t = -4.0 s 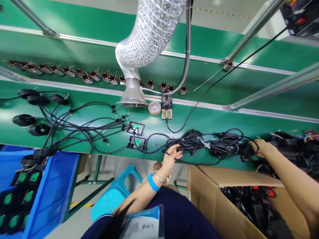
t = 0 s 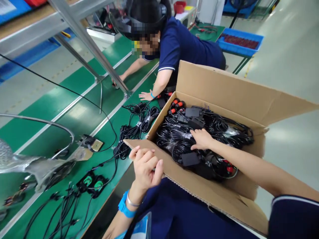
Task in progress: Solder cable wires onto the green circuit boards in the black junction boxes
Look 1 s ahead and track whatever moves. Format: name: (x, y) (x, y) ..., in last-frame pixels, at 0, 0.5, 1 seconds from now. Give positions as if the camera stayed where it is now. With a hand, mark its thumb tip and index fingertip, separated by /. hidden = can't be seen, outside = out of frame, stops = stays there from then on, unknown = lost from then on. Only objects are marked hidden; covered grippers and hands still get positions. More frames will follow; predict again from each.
black coiled cable bundle with adapter: (183, 136) (237, 63) (181, 52)
right hand: (194, 147)/(193, 134) (285, 85)/(289, 59) (280, 134)/(268, 130)

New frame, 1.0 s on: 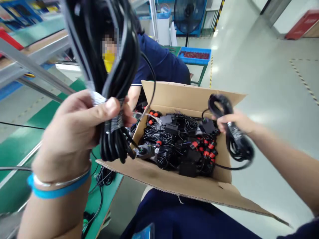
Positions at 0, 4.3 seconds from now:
black coiled cable bundle with adapter: (114, 86) (118, 151)
left hand: (122, 102)/(126, 103) (88, 191)/(91, 189)
right hand: (218, 122)/(215, 121) (131, 130)/(127, 133)

